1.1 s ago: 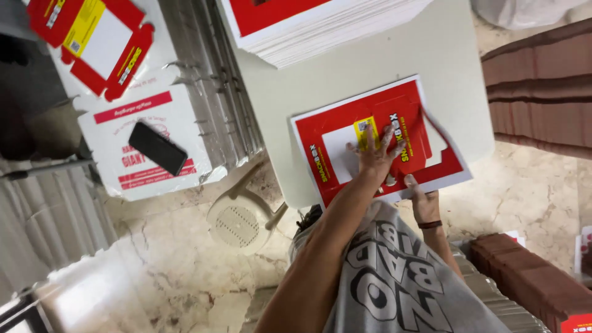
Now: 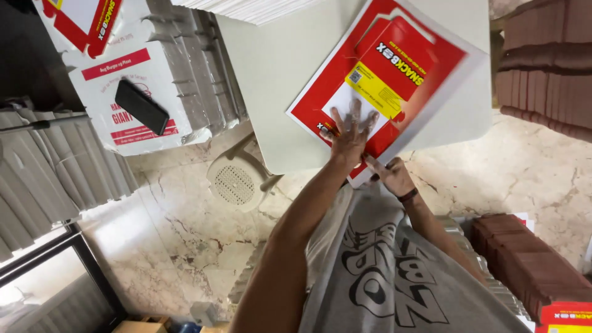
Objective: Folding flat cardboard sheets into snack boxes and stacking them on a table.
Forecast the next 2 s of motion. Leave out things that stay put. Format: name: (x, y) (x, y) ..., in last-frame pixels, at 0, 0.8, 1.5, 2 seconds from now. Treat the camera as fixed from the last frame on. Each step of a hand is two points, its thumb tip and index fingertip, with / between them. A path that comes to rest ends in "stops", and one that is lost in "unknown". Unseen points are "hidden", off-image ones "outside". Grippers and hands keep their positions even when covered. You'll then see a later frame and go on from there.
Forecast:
red Snackbox cardboard sheet: (379, 88) (390, 93) (324, 104) (331, 115)
left hand: (356, 153)/(377, 118) (334, 113)/(329, 84) (354, 157)/(352, 143) (377, 159)/(388, 122)
right hand: (362, 161)/(373, 185) (363, 171)/(377, 187) (419, 151)/(415, 159) (402, 160)/(398, 172)

